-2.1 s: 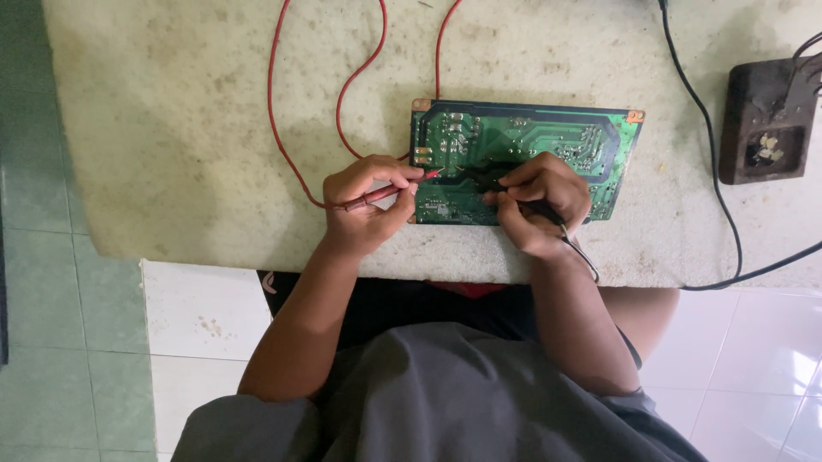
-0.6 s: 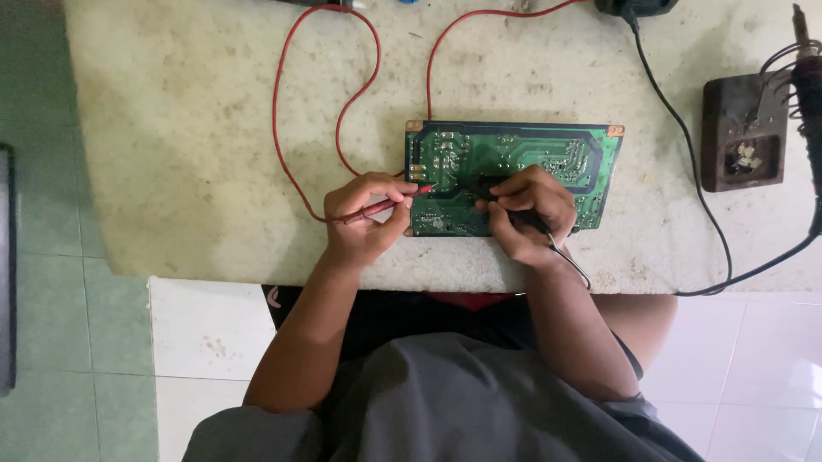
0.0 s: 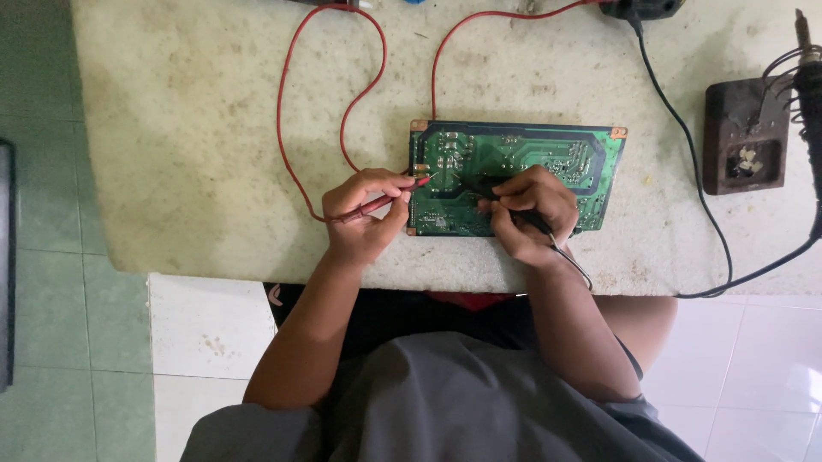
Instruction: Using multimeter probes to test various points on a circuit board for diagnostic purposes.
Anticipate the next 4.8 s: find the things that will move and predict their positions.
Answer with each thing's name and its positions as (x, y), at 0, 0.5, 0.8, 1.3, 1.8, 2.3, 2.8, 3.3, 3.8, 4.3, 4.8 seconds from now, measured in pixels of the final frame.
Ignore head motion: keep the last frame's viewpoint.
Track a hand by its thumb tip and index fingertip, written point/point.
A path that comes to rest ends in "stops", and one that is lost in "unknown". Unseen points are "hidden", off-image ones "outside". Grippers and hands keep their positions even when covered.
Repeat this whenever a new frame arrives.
black multimeter probe: (509, 208) (510, 208) (515, 211) (520, 212) (524, 199) (496, 188) (497, 193) stops
right hand: (491, 201)/(503, 204) (492, 202)/(504, 205) (493, 203)/(505, 212) (498, 203)/(509, 212) (508, 199)/(520, 198) (474, 182)/(492, 188) (473, 191)/(489, 197) stops

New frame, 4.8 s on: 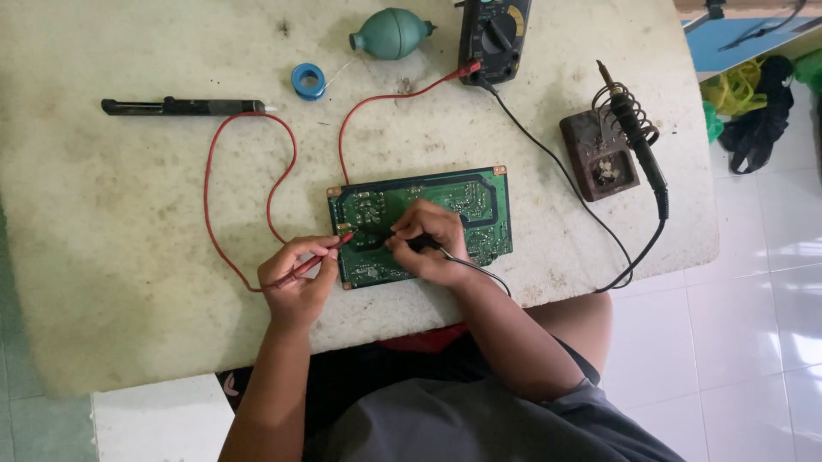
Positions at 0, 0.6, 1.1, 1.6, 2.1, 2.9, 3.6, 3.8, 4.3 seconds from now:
red multimeter probe: (312, 262) (293, 265) (293, 265) (294, 266) (295, 264) (295, 263) (296, 252) stops
left hand: (336, 249)/(328, 253) (313, 251)/(301, 259) (313, 249)/(305, 255) (314, 249)/(307, 257) (316, 248)/(307, 256) (317, 247)/(308, 254) (315, 237)/(308, 240) stops

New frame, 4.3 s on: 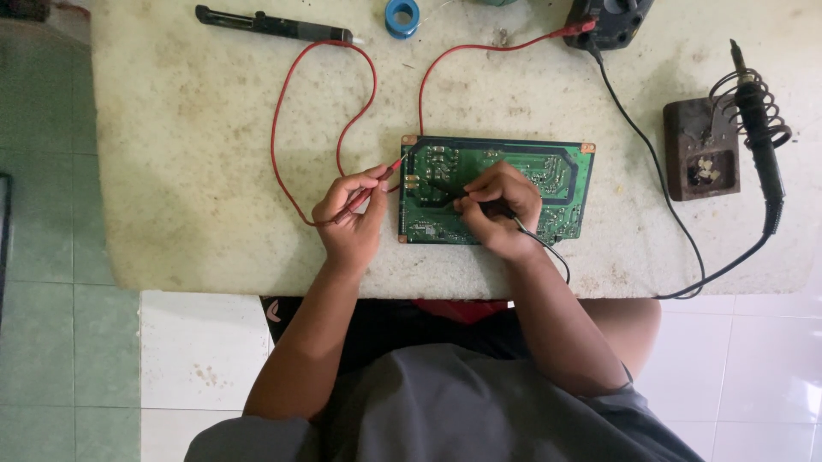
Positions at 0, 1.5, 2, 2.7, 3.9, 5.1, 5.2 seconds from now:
red multimeter probe: (366, 194) (372, 199) (373, 188) (384, 190) stops
left hand: (385, 182)/(378, 184) (394, 187)/(386, 191) (397, 177)/(387, 181) (412, 180)/(405, 185) stops
right hand: (461, 198)/(473, 202) (486, 189)/(494, 203) (487, 193)/(495, 205) (481, 192)/(494, 205) stops

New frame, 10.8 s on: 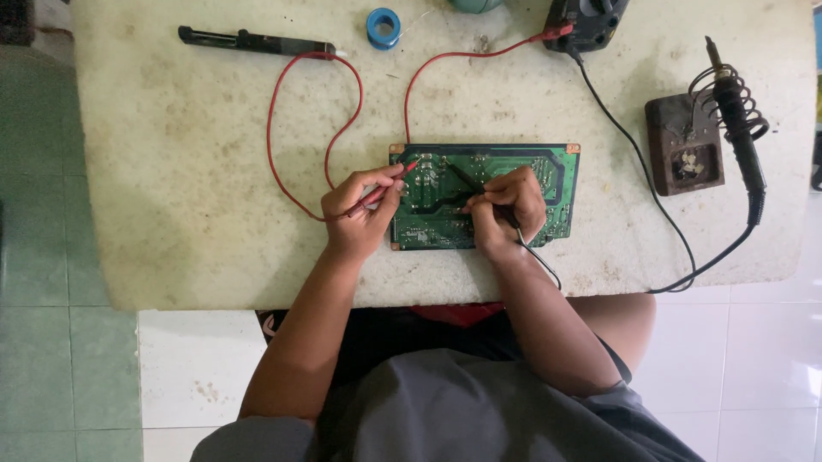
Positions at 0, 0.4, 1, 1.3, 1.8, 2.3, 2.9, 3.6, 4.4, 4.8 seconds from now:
red multimeter probe: (376, 194) (376, 195) (375, 194) (376, 194) (377, 193) (375, 193) (365, 205) stops
black multimeter probe: (487, 196) (488, 196) (487, 197) (488, 196) (487, 196) (488, 196) (487, 196) (487, 197) (484, 218) (483, 219)
left hand: (404, 180)/(396, 182) (403, 183)/(396, 185) (404, 182)/(396, 184) (403, 183)/(396, 185) (404, 181)/(396, 184) (401, 182)/(393, 184) (393, 198)/(382, 202) stops
right hand: (486, 192)/(491, 207) (485, 190)/(491, 204) (486, 192)/(491, 207) (486, 193)/(491, 208) (486, 191)/(491, 207) (480, 188)/(490, 203) (481, 189)/(492, 204) (481, 191)/(490, 204) (471, 215)/(484, 225) (467, 214)/(483, 223)

